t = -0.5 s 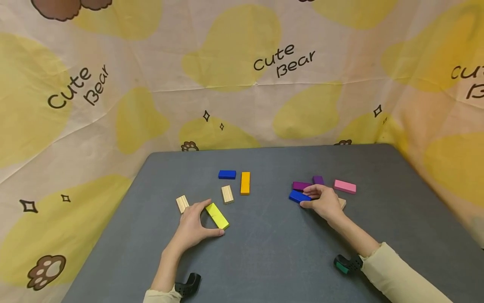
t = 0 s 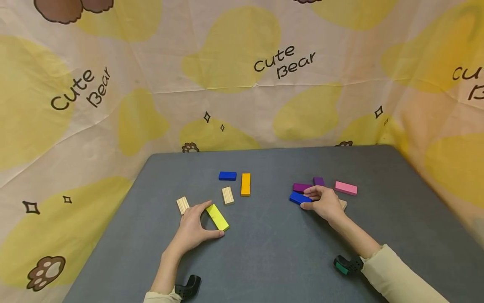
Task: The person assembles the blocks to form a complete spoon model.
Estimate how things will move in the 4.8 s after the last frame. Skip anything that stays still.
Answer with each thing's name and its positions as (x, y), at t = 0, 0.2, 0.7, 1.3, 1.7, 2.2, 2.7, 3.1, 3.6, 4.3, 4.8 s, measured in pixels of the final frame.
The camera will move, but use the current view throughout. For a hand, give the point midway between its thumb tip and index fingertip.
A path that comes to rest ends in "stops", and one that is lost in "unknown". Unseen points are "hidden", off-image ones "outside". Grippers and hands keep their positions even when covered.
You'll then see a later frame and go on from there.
yellow block: (218, 217) (218, 217) (244, 217) (273, 216) stops
blue block: (300, 199) (301, 199) (300, 201) (300, 201) (300, 201) (298, 199) (298, 199) (297, 200) (296, 199) (273, 190) (268, 195)
left hand: (214, 217) (214, 218) (240, 217) (269, 217) (268, 219) (262, 215) (264, 219) stops
right hand: (299, 199) (299, 200) (299, 202) (299, 202) (299, 202) (296, 200) (296, 201) (297, 202) (295, 199) (272, 190) (269, 194)

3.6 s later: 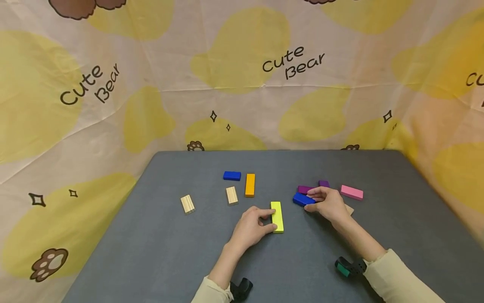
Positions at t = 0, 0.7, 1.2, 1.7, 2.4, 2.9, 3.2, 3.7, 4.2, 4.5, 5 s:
blue block: (304, 200) (280, 191) (275, 196) stops
right hand: (302, 200) (279, 191) (276, 195) (276, 196) (275, 197) (276, 197) (285, 186) (338, 201) (338, 212) (339, 214) (340, 216)

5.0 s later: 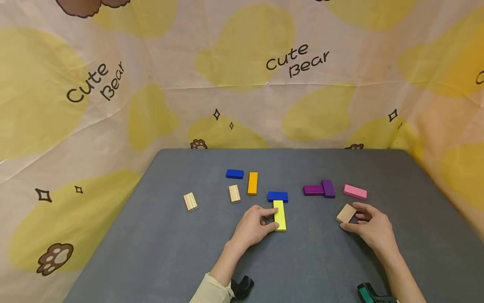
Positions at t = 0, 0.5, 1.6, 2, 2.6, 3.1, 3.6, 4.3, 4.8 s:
plain wooden block: (346, 214) (340, 214) (289, 239) (286, 242) (281, 241) stops
right hand: (343, 216) (337, 214) (287, 240) (285, 245) (280, 243) (279, 243) (279, 245) (278, 245) (293, 229)

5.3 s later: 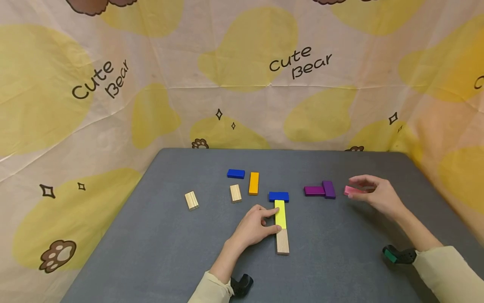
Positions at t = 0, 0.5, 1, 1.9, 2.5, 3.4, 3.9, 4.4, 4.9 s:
pink block: (354, 192) (355, 193) (354, 194) (355, 195) (356, 197) (348, 206) (312, 245) (295, 266) (286, 265)
right hand: (346, 190) (358, 190) (352, 192) (351, 193) (351, 195) (344, 205) (306, 244) (289, 265) (283, 265)

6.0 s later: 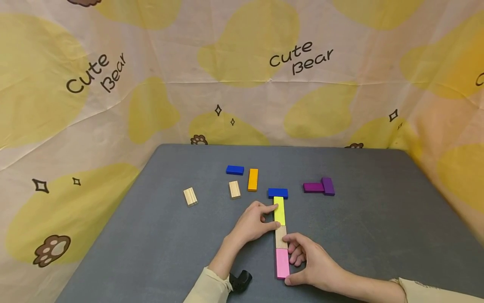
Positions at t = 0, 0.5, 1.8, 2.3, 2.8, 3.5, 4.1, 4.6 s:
left hand: (275, 216) (275, 216) (275, 215) (275, 215) (274, 216) (213, 194) (235, 181) (245, 180)
right hand: (280, 260) (280, 257) (279, 230) (276, 239) (275, 243) stops

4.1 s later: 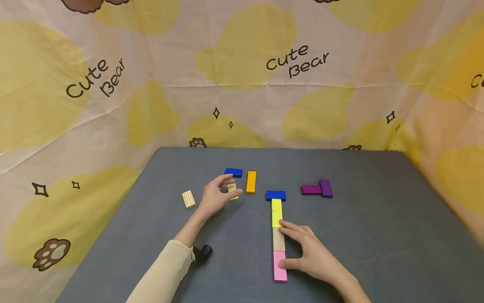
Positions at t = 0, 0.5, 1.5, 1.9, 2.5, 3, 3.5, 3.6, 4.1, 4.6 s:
orange block: (251, 182) (251, 182) (250, 181) (251, 180) (251, 180) (254, 179) (269, 182) (269, 184) (271, 185) (274, 187)
left hand: (233, 183) (243, 182) (246, 187) (244, 186) (242, 183) (245, 182) (257, 182) (257, 183) (259, 183) (262, 185)

